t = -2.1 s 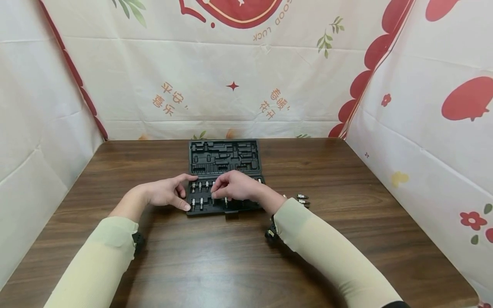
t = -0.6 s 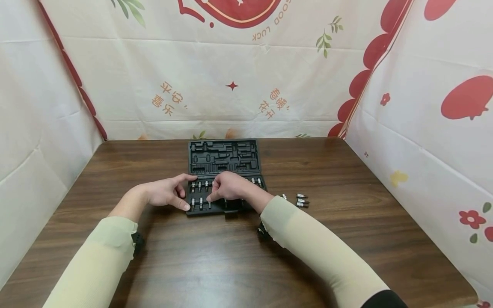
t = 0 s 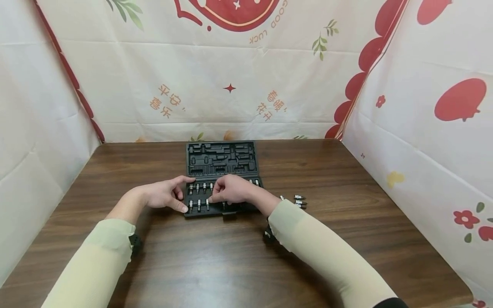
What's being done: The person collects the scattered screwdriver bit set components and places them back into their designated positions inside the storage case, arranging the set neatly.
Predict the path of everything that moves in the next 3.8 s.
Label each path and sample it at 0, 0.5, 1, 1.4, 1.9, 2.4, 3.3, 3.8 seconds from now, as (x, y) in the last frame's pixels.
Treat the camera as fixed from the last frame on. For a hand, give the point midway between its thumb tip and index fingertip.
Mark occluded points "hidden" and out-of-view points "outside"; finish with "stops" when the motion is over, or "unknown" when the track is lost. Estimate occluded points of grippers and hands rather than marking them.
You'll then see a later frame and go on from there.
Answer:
silver socket bit with dark tip: (282, 198) (282, 198) (282, 198) (282, 198) (282, 198) (279, 198) (275, 183) (265, 180)
right hand: (221, 199) (236, 192) (262, 183) (282, 183) (292, 195) (289, 199) (284, 182) (272, 178)

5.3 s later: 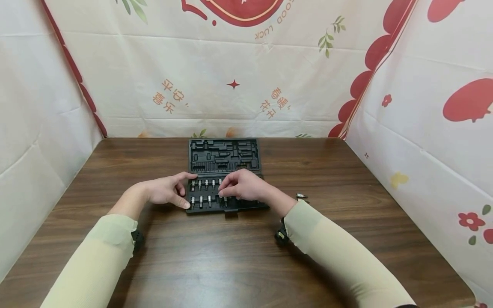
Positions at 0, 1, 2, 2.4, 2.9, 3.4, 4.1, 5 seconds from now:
silver socket bit with dark tip: (302, 196) (302, 196) (302, 196) (302, 196) (302, 196) (302, 196) (299, 194) (294, 176)
right hand: (227, 193) (229, 195) (232, 192) (255, 176) (288, 176) (310, 191) (307, 195) (301, 176)

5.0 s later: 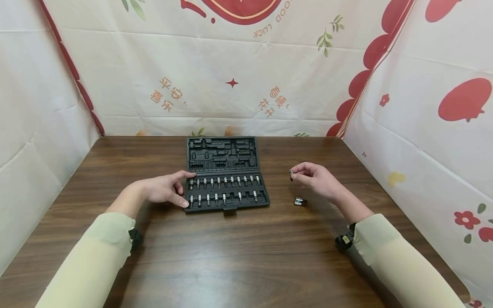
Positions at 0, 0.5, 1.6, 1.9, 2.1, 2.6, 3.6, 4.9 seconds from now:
silver socket bit with dark tip: (292, 175) (277, 173) (235, 192) (232, 196) stops
right hand: (299, 175) (284, 171) (244, 189) (239, 193) (238, 193) (241, 192) (247, 188) (312, 193)

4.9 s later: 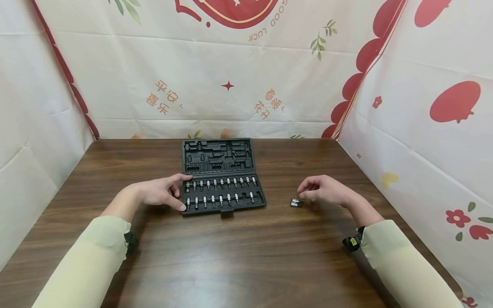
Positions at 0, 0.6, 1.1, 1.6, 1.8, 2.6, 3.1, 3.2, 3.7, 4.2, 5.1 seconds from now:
silver socket bit with dark tip: (296, 201) (294, 196) (295, 182) (288, 176) (280, 175) (248, 189) (244, 195) stops
right hand: (307, 194) (303, 197) (301, 181) (295, 174) (288, 173) (254, 189) (250, 193) (250, 192) (252, 192) (254, 192) (256, 188)

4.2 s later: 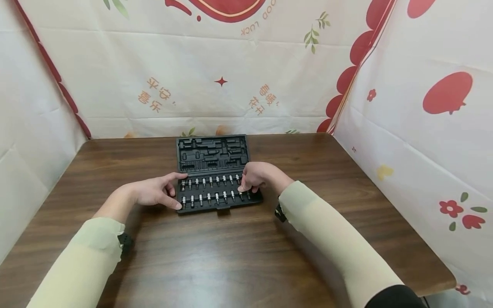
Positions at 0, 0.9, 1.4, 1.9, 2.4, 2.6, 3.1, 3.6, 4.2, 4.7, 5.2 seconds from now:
silver socket bit with dark tip: (291, 200) (291, 200) (291, 200) (291, 200) (291, 200) (290, 199) (282, 191) (277, 180) (261, 187) (256, 193) (256, 193)
right hand: (250, 189) (252, 185) (271, 177) (293, 187) (299, 201) (297, 200) (289, 191) (283, 178) (268, 184) (262, 189) (262, 188)

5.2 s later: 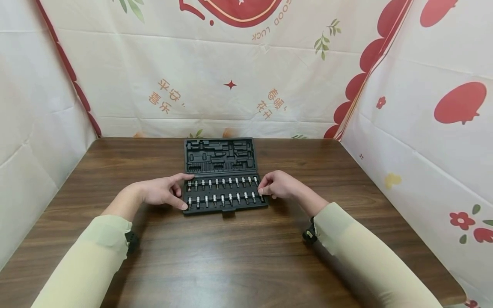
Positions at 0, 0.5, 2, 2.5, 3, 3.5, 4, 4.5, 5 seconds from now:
left hand: (199, 190) (200, 191) (198, 190) (199, 190) (198, 190) (198, 189) (199, 189) (189, 185) (187, 189)
right hand: (267, 191) (268, 191) (267, 191) (267, 191) (269, 192) (268, 195) (268, 193) (278, 175) (281, 161)

